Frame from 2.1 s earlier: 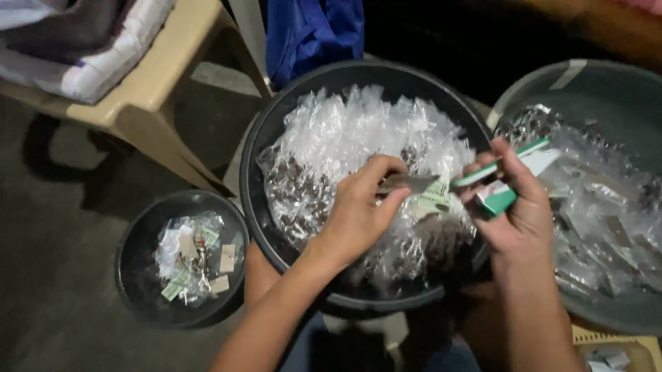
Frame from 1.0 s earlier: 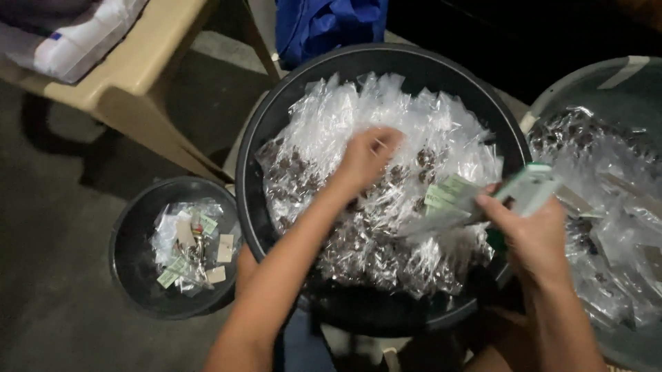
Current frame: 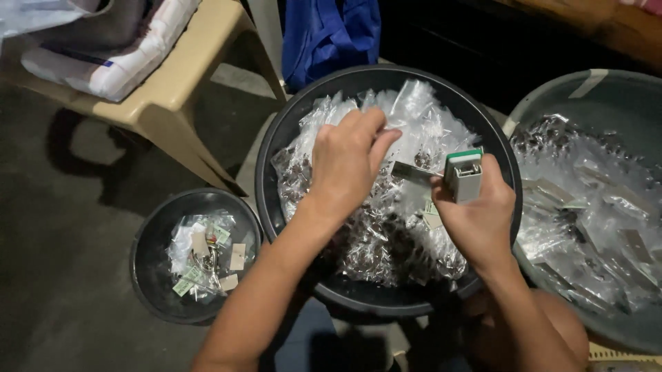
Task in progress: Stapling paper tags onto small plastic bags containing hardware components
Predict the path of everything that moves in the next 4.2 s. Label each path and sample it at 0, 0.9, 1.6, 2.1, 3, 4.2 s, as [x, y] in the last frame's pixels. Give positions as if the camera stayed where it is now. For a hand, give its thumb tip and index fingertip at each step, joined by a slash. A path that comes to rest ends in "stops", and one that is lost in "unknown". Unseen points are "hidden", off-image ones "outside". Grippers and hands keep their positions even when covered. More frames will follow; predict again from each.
green and white stapler: [464, 174] [478, 163] [480, 171] [455, 148] [511, 203] [512, 192]
green printed paper tag: [416, 174] [414, 167] [416, 176] [410, 195] [461, 198] [451, 182]
small clear bag of dark parts: [408, 109] [382, 203] [392, 233] [406, 237] [438, 226] [433, 212]
left hand: [403, 134]/[382, 137] [416, 200]/[389, 169] [397, 196]/[415, 178] [417, 204]/[416, 192] [361, 158]/[365, 155] [357, 111]/[344, 111]
right hand: [437, 183]/[452, 175] [437, 172]/[456, 157] [434, 184]/[441, 178] [434, 133]/[439, 161] [479, 212]/[496, 209] [473, 199]/[485, 190]

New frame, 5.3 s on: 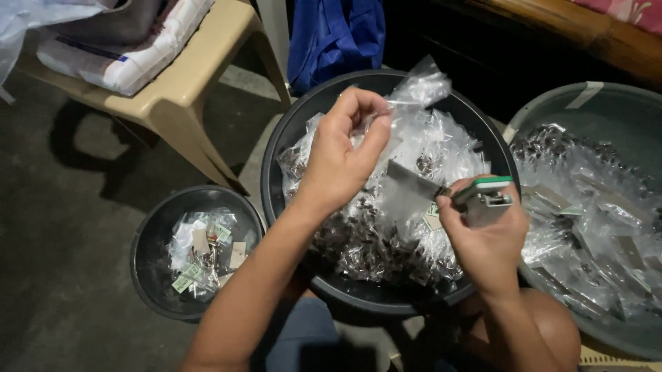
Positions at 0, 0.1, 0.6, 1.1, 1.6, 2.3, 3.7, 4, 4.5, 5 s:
green and white stapler: [484, 198] [480, 201] [469, 183] [496, 178] [483, 181] [465, 150] [452, 170] [455, 171] [467, 189] [433, 208]
green printed paper tag: [414, 180] [414, 184] [421, 182] [429, 171] [425, 179] [415, 191] [419, 206] [419, 206] [415, 176] [411, 189]
small clear bag of dark parts: [412, 93] [407, 92] [396, 188] [424, 196] [404, 230] [409, 232] [423, 249] [422, 249] [415, 220] [413, 230]
left hand: [388, 119]/[388, 107] [376, 114]/[379, 100] [414, 199]/[413, 184] [443, 183]/[455, 161] [420, 189]/[430, 182] [421, 204]/[417, 188] [427, 231]/[420, 203] [425, 218]/[421, 199] [415, 187]/[402, 163] [414, 217]/[394, 163]
right hand: [438, 202]/[461, 190] [437, 204]/[459, 192] [415, 188]/[437, 179] [442, 183]/[458, 166] [432, 180]/[458, 173] [446, 131]/[447, 158] [427, 159]/[439, 176] [432, 160]/[442, 177] [427, 190]/[441, 185] [414, 215]/[436, 197]

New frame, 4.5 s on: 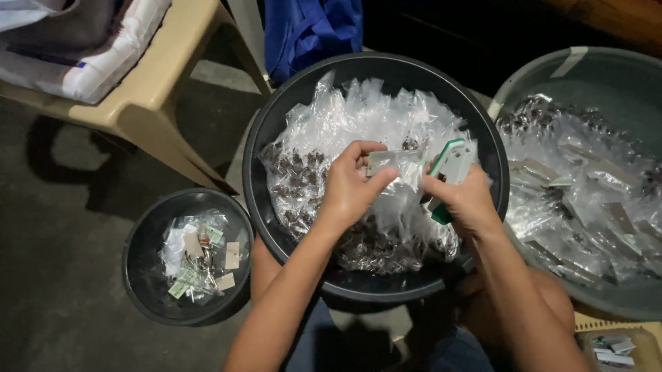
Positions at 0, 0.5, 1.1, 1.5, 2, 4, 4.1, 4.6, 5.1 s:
green and white stapler: [449, 170] [416, 193] [445, 188] [469, 183] [488, 192] [632, 195] [617, 177] [467, 166] [487, 156]
green printed paper tag: [395, 162] [392, 175] [397, 187] [429, 177] [427, 191] hidden hidden hidden hidden
small clear bag of dark parts: [398, 207] [398, 217] [374, 95] [402, 234] [419, 231] hidden hidden hidden hidden
left hand: [395, 173]/[381, 149] [398, 204]/[373, 150] [389, 147]/[341, 91] [420, 202]/[426, 185] [456, 203]/[421, 110] [430, 211]/[421, 191] [427, 188]/[423, 170] [425, 194]/[424, 163] [319, 109]/[316, 111]
right hand: [408, 175]/[423, 169] [398, 202]/[418, 182] [411, 195]/[429, 188] [435, 192]/[450, 190] [457, 193]/[469, 183] [618, 208]/[640, 165] [594, 161]/[611, 155] [442, 177]/[458, 167] [455, 166]/[472, 164]

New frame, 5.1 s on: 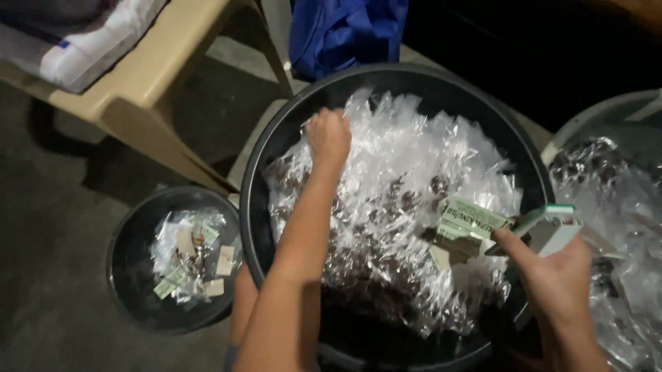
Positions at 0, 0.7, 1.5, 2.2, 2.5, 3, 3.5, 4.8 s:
green and white stapler: [543, 229] [518, 221] [569, 287] [489, 227] [505, 237] [569, 250] [534, 242] [603, 291]
green printed paper tag: [474, 219] [461, 197] [467, 248] [436, 263] [433, 232] [494, 233] [463, 223] [441, 246]
small clear bag of dark parts: [319, 145] [470, 159] [438, 329] [428, 322] [419, 281] [471, 273] [454, 273] hidden
small clear bag of dark parts: hidden hidden hidden hidden hidden hidden [374, 150] [409, 305]
left hand: [345, 120]/[341, 120] [455, 196]/[422, 197] [466, 312]/[488, 287] [445, 285]/[439, 270] [440, 263]/[432, 238] [348, 149]/[351, 149] [388, 141]/[386, 146] [424, 257]/[417, 243]
right hand: [500, 232]/[521, 232] [476, 214]/[500, 205] [494, 279]/[525, 262] [469, 203]/[473, 228] [453, 248]/[472, 231] [514, 245]/[533, 239] [485, 239]/[505, 226] [562, 247]/[588, 251]

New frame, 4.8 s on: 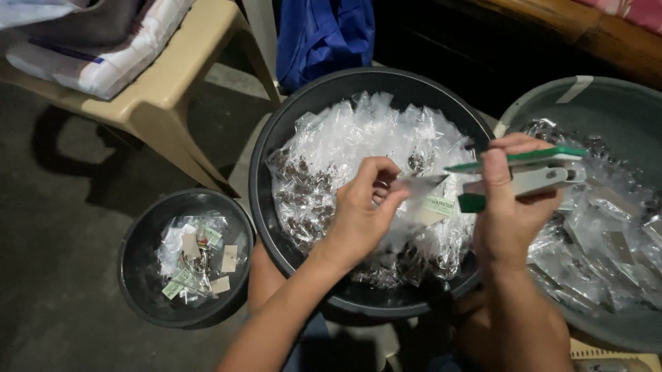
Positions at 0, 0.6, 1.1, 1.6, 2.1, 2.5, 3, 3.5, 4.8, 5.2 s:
green and white stapler: [522, 176] [482, 195] [560, 209] [569, 209] [484, 180] [517, 175] [520, 186] [495, 145] [491, 161] [453, 165]
green printed paper tag: [418, 184] [430, 218] [501, 188] [512, 189] [430, 171] [434, 164] [445, 176] [436, 189] [416, 194] [415, 205]
small clear bag of dark parts: [398, 229] [399, 250] [464, 202] [473, 200] [421, 202] hidden hidden hidden hidden hidden
small clear bag of dark parts: hidden hidden hidden [373, 127] [436, 110] [428, 196] [426, 224] [422, 241] [411, 235] [416, 252]
left hand: [405, 191]/[399, 179] [391, 225]/[395, 211] [381, 125]/[385, 123] [368, 145]/[378, 146] [416, 130]/[408, 132] [462, 191]/[440, 122] [458, 225]/[469, 191] [441, 202]/[443, 186] [424, 208]/[421, 189] [433, 217]/[425, 203]
right hand: [493, 152]/[510, 152] [456, 196]/[461, 195] [518, 205]/[539, 198] [527, 204]/[548, 198] [443, 185]/[462, 175] [462, 179]/[483, 162] [467, 189]/[489, 174] [472, 126]/[468, 153] [493, 134]/[483, 147] [438, 145]/[440, 165]

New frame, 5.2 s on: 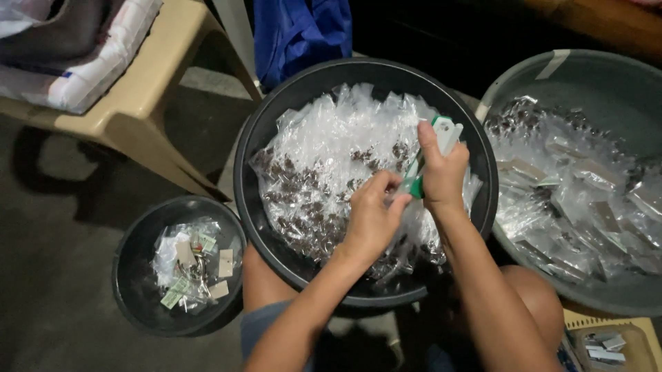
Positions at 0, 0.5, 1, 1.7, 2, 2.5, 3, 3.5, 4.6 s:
green and white stapler: [434, 150] [439, 163] [500, 157] [435, 155] [456, 159] [439, 188] [434, 186] [461, 186] [646, 73]
green printed paper tag: [398, 193] [400, 192] [352, 182] [397, 195] [386, 190] [399, 180] [391, 196] [419, 192] hidden
small clear bag of dark parts: [403, 240] [403, 239] [354, 219] [402, 241] [391, 227] [406, 230] [362, 222] [388, 255] [587, 68]
left hand: [418, 203]/[408, 190] [416, 206]/[407, 193] [358, 184]/[346, 172] [416, 207]/[404, 194] [393, 200]/[383, 186] [417, 223]/[374, 163] [372, 189]/[377, 172] [405, 220]/[413, 181] [380, 243]/[383, 233]
right hand: [417, 131]/[421, 151] [432, 137]/[432, 155] [537, 131]/[506, 141] [426, 134]/[426, 151] [434, 135]/[435, 148] [409, 196]/[423, 182] [412, 200]/[424, 185] [433, 205]/[447, 186] [625, 91]/[639, 59]

